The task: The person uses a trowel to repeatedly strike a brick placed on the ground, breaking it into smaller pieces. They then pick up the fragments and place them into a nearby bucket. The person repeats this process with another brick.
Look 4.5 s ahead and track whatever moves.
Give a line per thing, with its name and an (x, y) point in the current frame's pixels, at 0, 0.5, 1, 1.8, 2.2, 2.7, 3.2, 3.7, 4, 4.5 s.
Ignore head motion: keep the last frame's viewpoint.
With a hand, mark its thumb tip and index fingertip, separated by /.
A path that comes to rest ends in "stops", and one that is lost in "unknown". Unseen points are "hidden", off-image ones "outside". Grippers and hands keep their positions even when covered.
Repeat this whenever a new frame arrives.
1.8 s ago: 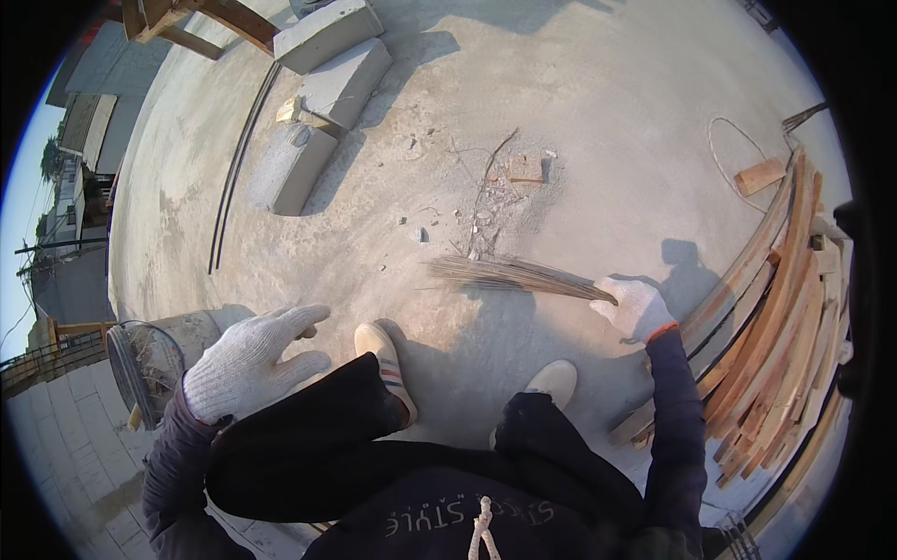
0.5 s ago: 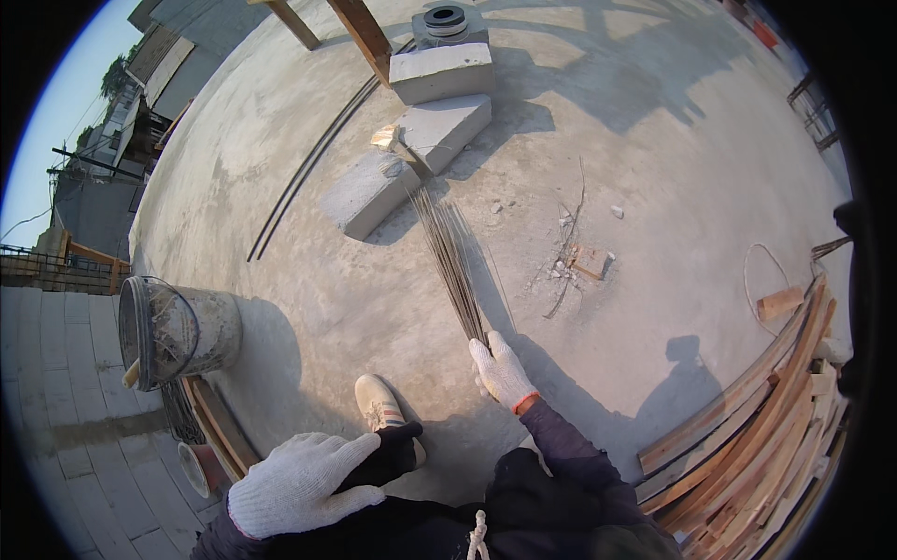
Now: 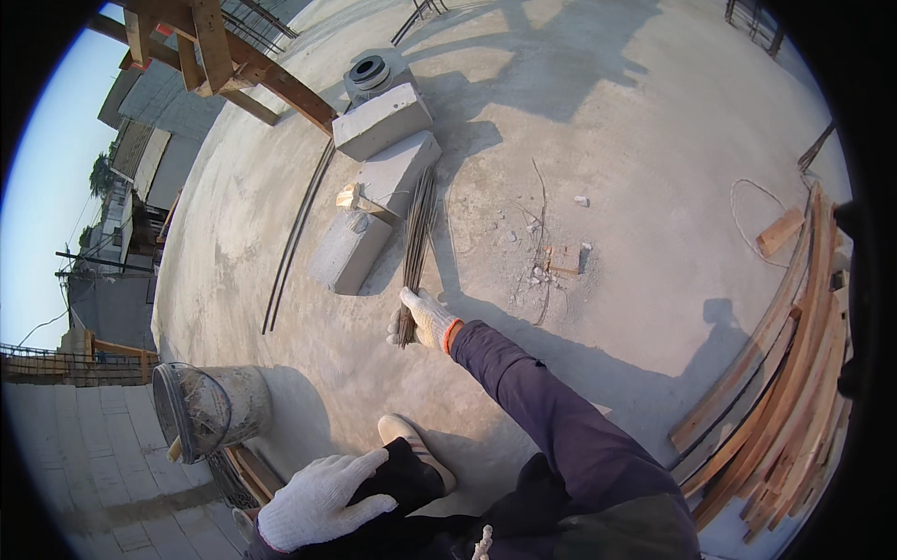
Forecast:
stick broom: (415, 255) (444, 262) (669, 153) (615, 263) (669, 262) (664, 271) (659, 281) stops
large gray bucket with block pieces: (210, 409) (210, 409) (210, 409) (210, 409) (210, 409) (210, 409) (202, 408) (203, 402) (208, 403) (240, 381)
wooden-handled trowel: (175, 449) (175, 449) (175, 449) (175, 449) (175, 449) (175, 449) (176, 447) (200, 440) (217, 459) (202, 447)
left hand: (392, 505)/(379, 455) (389, 497)/(374, 449) (399, 351)/(384, 325) (374, 420)/(360, 403) (386, 500)/(391, 486) outside/(386, 552) (187, 429)/(194, 425) (208, 423)/(209, 416) (231, 446)/(229, 441) (227, 444)/(223, 430)
right hand: (403, 288)/(401, 301) (424, 306)/(427, 316) (685, 193)/(696, 190) (673, 318)/(678, 299) (682, 318)/(688, 310) (508, 276)/(501, 256) (470, 377)/(460, 345) (296, 464)/(301, 442) (195, 385)/(219, 360) (248, 394)/(259, 388)

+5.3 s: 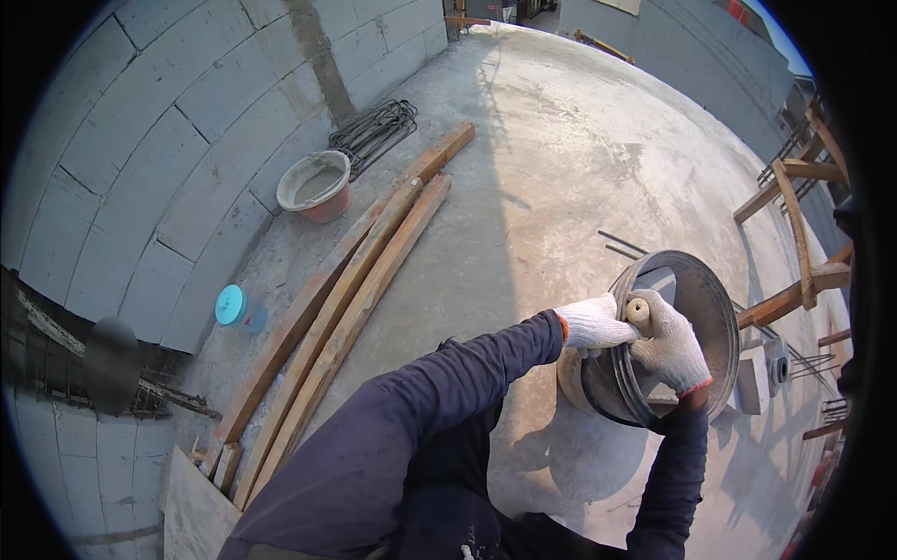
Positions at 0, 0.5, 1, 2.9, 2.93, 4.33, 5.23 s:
wooden-handled trowel: (639, 311) (789, 468) (585, 506) (581, 506) (581, 506) (581, 506) outside
thin bent wire: (646, 494) (646, 494) (646, 494) (637, 503) (637, 503) hidden (632, 439)
left hand: (638, 339)/(624, 332) (622, 307)/(625, 260) (653, 476)/(684, 474) (628, 502)/(618, 502) (628, 503)/(617, 504) (607, 470)/(610, 451) (627, 450)/(633, 429)

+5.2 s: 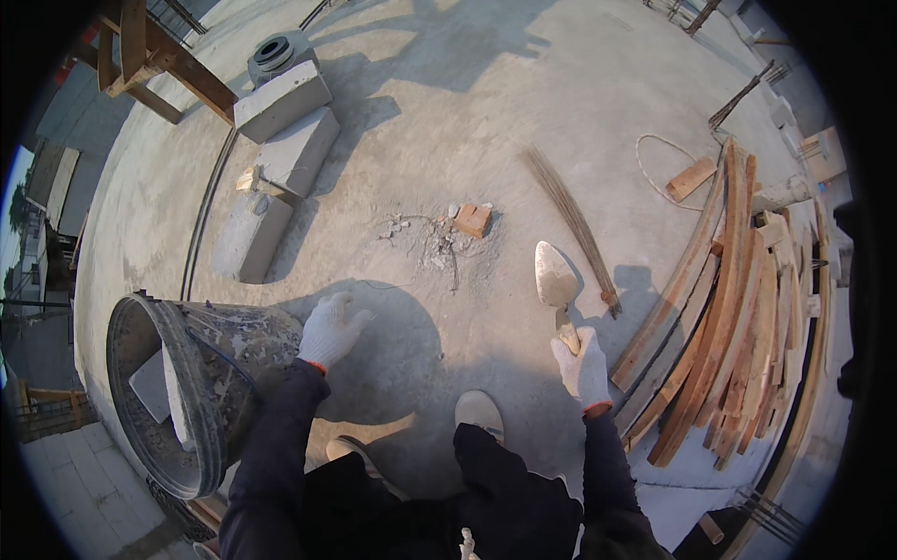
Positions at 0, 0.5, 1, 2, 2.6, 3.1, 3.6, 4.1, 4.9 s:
wooden-handled trowel: (561, 301) (541, 236) (489, 264) (542, 268) (542, 265) (534, 263) stops
small reddish-brown block: (474, 220) (474, 220) (445, 228) (426, 293) (426, 293) (430, 289) (425, 272) (427, 282) (427, 282)
thin bent wire: (367, 284) (405, 253) (402, 265) (397, 290) (382, 269) stops
left hand: (365, 313)/(345, 298) (399, 267)/(380, 246) (433, 238)/(442, 204) (396, 230)/(394, 223) (369, 281)/(363, 285) (437, 306)/(410, 275) (441, 291)/(413, 261) (389, 280)/(375, 262) (400, 348)/(378, 319)
right hand: (553, 343)/(570, 335) (545, 264)/(557, 262) (501, 292)/(514, 276) (548, 306)/(557, 303) (547, 302)/(556, 301) (538, 292)/(547, 290) (532, 292)/(543, 290) (523, 297)/(537, 300) (671, 186)/(689, 203)

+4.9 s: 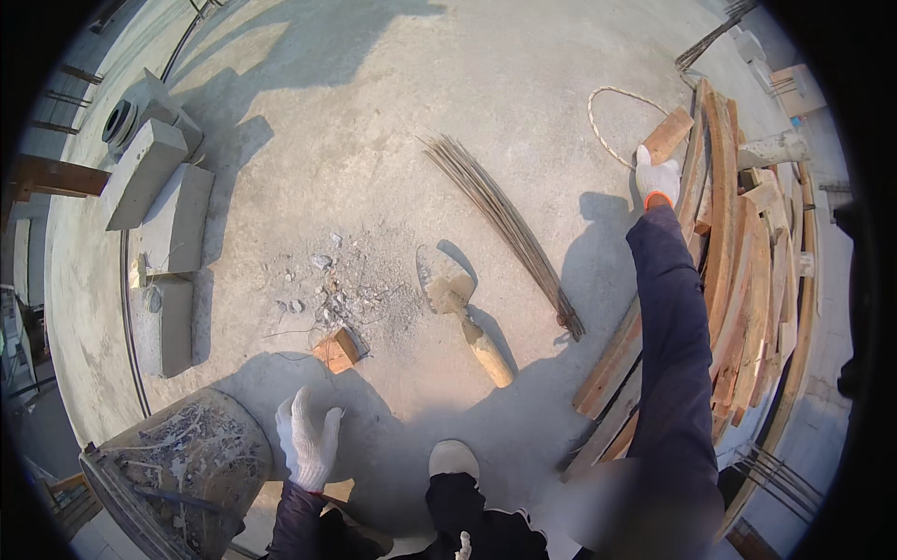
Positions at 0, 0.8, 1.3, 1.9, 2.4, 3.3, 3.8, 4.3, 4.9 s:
wooden-handled trowel: (462, 314) (462, 314) (462, 314) (497, 259) (384, 342) (391, 350) (383, 358) (384, 342) (399, 334)
small reddish-brown block: (336, 350) (336, 350) (336, 350) (336, 350) (336, 350) (352, 344) (293, 341) (110, 521) (121, 478)
short wooden plank: (664, 139) (355, 322) (277, 420) (281, 401) (308, 353) (319, 388) (319, 388) (319, 388) (314, 371)
pile of concrete rubble: (343, 291) (343, 291) (343, 291) (343, 291) (328, 297) (315, 328) stops
left hand: (334, 413)/(303, 390) (392, 419)/(360, 388) (325, 428)/(303, 425) (339, 408)/(312, 400) (375, 376)/(338, 358) (365, 377)/(319, 345) (307, 377)/(264, 344) (132, 545)/(89, 530) (361, 389)/(321, 383)
right hand: (638, 148)/(662, 165) (451, 397)/(439, 345) (450, 361)/(473, 323) (500, 301)/(521, 294) (404, 366)/(406, 338) (406, 385)/(417, 354) (404, 389)/(415, 368) (413, 372)/(416, 354) (421, 368)/(421, 336)

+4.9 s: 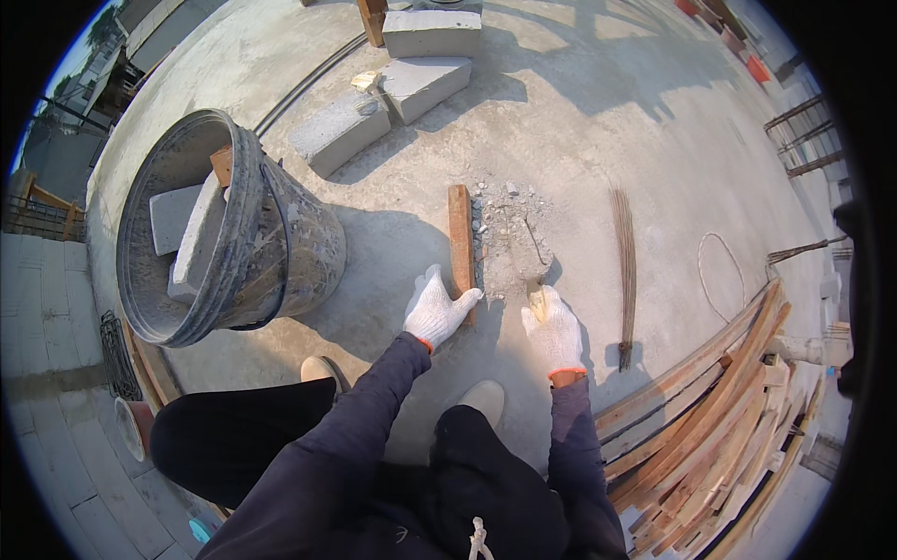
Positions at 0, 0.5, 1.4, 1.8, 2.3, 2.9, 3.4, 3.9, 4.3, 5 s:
wooden-handled trowel: (533, 276) (575, 232) (544, 271) (490, 269) (506, 267) (509, 268) (341, 110) (323, 86) (566, 218) (510, 165)
short wooden plank: (461, 252) (435, 264) (459, 258) (457, 257) (468, 251) (467, 251) (229, 152) (116, 281) (320, 244) (400, 284)
pile of concrete rubble: (500, 228) (500, 228) (495, 241) (485, 228) (499, 233) (501, 228) (351, 76) (446, 208) stops
left hand: (473, 294)/(436, 272) (456, 300)/(428, 297) (485, 289)/(457, 272) (484, 286)/(460, 272) (499, 284)/(474, 264) (504, 284)/(475, 269) (298, 169)/(283, 181) (116, 276)/(135, 274) (338, 322)/(327, 277) (428, 317)/(400, 320)
right hand: (525, 311)/(541, 290) (568, 255)/(581, 237) (541, 303)/(555, 286) (486, 301)/(502, 282) (502, 302)/(516, 280) (507, 307)/(518, 291) (341, 199)/(372, 162) (362, 149)/(377, 97) (570, 246)/(580, 242) (528, 192)/(529, 176)

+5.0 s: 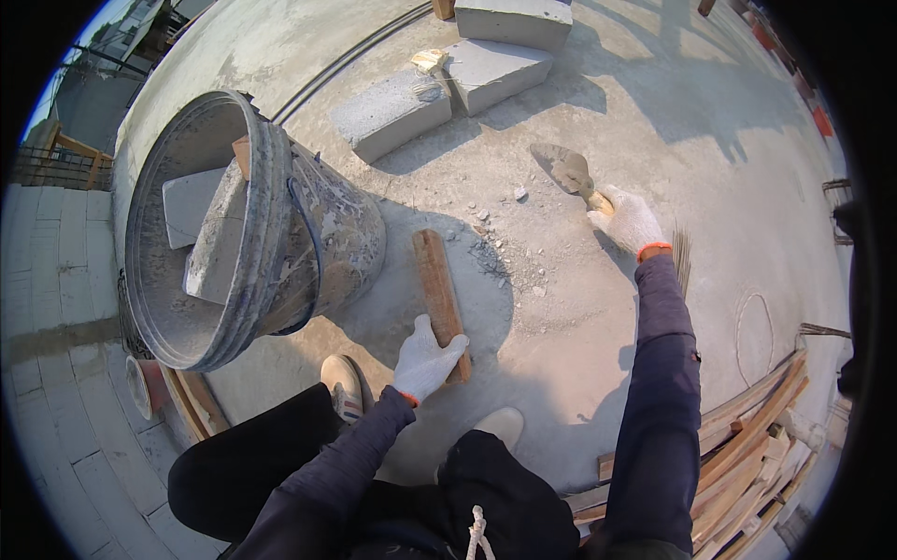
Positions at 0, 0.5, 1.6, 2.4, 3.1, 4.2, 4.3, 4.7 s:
wooden-handled trowel: (577, 183) (534, 186) (563, 293) (532, 309) (556, 311) (621, 281) (623, 275) (577, 246)
short wooden plank: (440, 301) (468, 296) (475, 284) (504, 286) (523, 285) (443, 350) (448, 349) (490, 337)
pile of concrete rubble: (507, 245) (507, 245) (540, 294) (543, 271) (556, 276) (534, 245) stops
left hand: (464, 337)/(433, 331) (488, 336)/(457, 325) (476, 325)/(454, 310) (511, 325)/(487, 299) (534, 331)/(505, 302) (443, 385)/(413, 354) (458, 380)/(427, 359) (521, 358)/(487, 351)
right hand: (593, 219)/(596, 200) (565, 223)/(558, 198) (573, 340)/(586, 316) (511, 341)/(528, 335) (532, 349)/(545, 344) (612, 314)/(624, 305) (614, 309)/(625, 301) (589, 271)/(590, 254)

